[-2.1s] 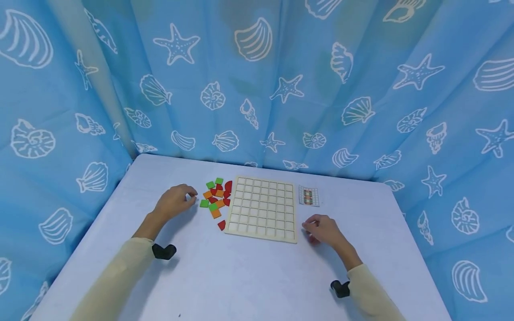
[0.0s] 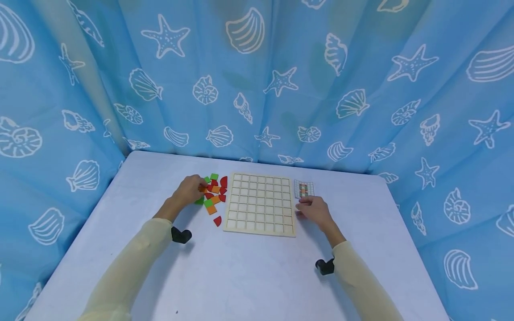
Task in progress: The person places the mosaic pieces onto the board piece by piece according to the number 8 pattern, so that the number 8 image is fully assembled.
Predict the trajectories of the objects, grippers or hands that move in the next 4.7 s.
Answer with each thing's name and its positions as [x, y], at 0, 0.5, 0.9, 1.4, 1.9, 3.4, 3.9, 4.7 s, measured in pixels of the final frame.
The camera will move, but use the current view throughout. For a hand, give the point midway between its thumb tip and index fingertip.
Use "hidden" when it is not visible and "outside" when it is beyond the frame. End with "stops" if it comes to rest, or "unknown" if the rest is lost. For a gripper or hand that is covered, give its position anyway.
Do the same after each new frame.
orange square tile: [202, 188] [202, 188] [202, 188] [202, 189] [203, 188] [259, 184] stops
left hand: [213, 190] [213, 189] [213, 189] [213, 190] [213, 191] [266, 187] stops
right hand: [300, 202] [294, 211] [294, 212] [294, 212] [294, 212] [294, 215] stops

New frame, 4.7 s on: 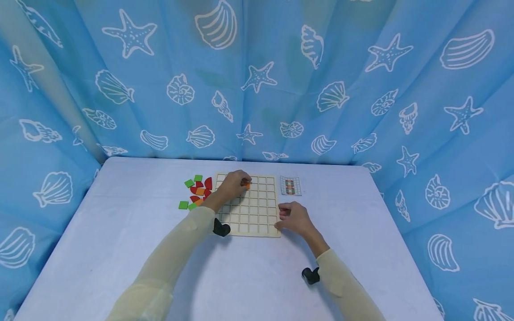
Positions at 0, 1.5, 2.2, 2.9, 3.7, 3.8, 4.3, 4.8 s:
red quarter-circle tile: [198, 185] [198, 185] [199, 183] [201, 185] [201, 183] [201, 183] [205, 182] [223, 181]
left hand: [254, 184] [206, 186] [210, 186] [211, 187] [212, 183] [211, 183] [215, 179] [232, 178]

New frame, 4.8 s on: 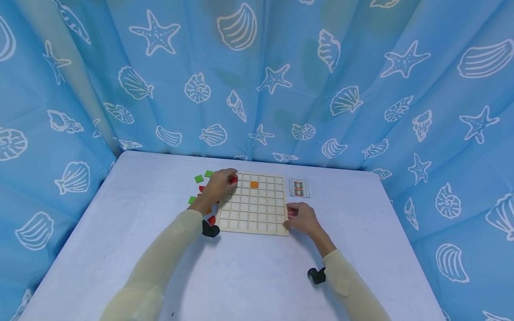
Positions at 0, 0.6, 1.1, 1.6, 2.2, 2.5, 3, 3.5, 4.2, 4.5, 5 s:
red quarter-circle tile: [233, 179] [245, 182] stops
green square tile: [199, 178] [199, 178] [199, 178] [199, 178] [199, 178] [199, 178] [199, 178] [199, 178] [198, 181] [208, 178] [237, 189]
left hand: [242, 177] [254, 179] [256, 179] [254, 180] [237, 174] [214, 175] [208, 178] [208, 176] [208, 178] [218, 175] [245, 185]

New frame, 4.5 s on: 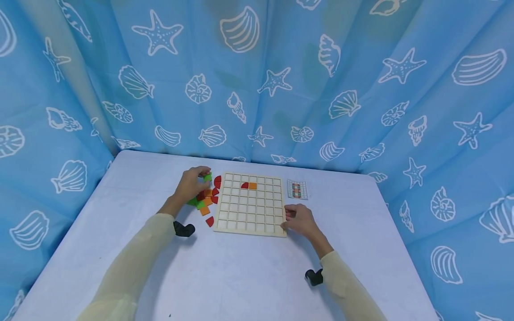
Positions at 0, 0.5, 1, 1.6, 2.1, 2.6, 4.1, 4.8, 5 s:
green square tile: [206, 178] [236, 190] [244, 193] stops
left hand: [217, 176] [244, 186] [253, 189] [256, 190] [255, 189] [244, 180] [219, 181] stops

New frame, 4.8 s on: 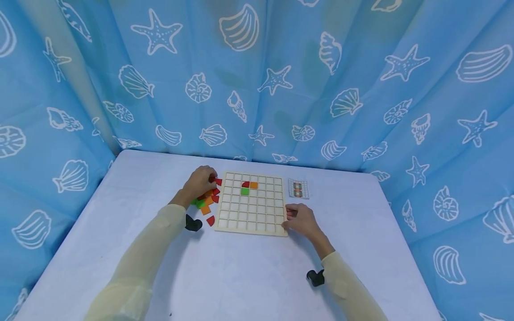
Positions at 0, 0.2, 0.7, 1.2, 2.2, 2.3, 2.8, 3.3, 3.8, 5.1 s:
red quarter-circle tile: [212, 179] [212, 180] [222, 183] [239, 195] [245, 199] stops
left hand: [222, 181] [223, 181] [232, 183] [248, 197] [254, 197] [254, 197] [256, 198] [247, 189] [220, 189] [216, 189]

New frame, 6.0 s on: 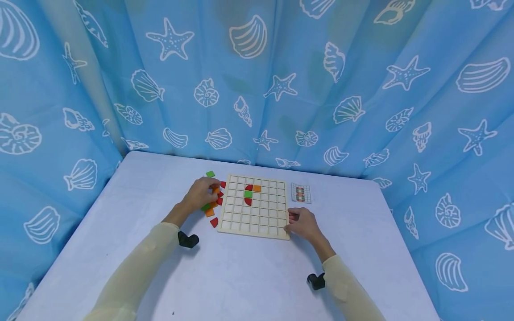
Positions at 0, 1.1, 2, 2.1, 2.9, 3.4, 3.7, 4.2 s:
orange square tile: [216, 190] [252, 201] [256, 202] stops
left hand: [226, 189] [260, 200] [264, 200] [265, 201] [243, 191] [219, 191] [212, 195] [215, 191]

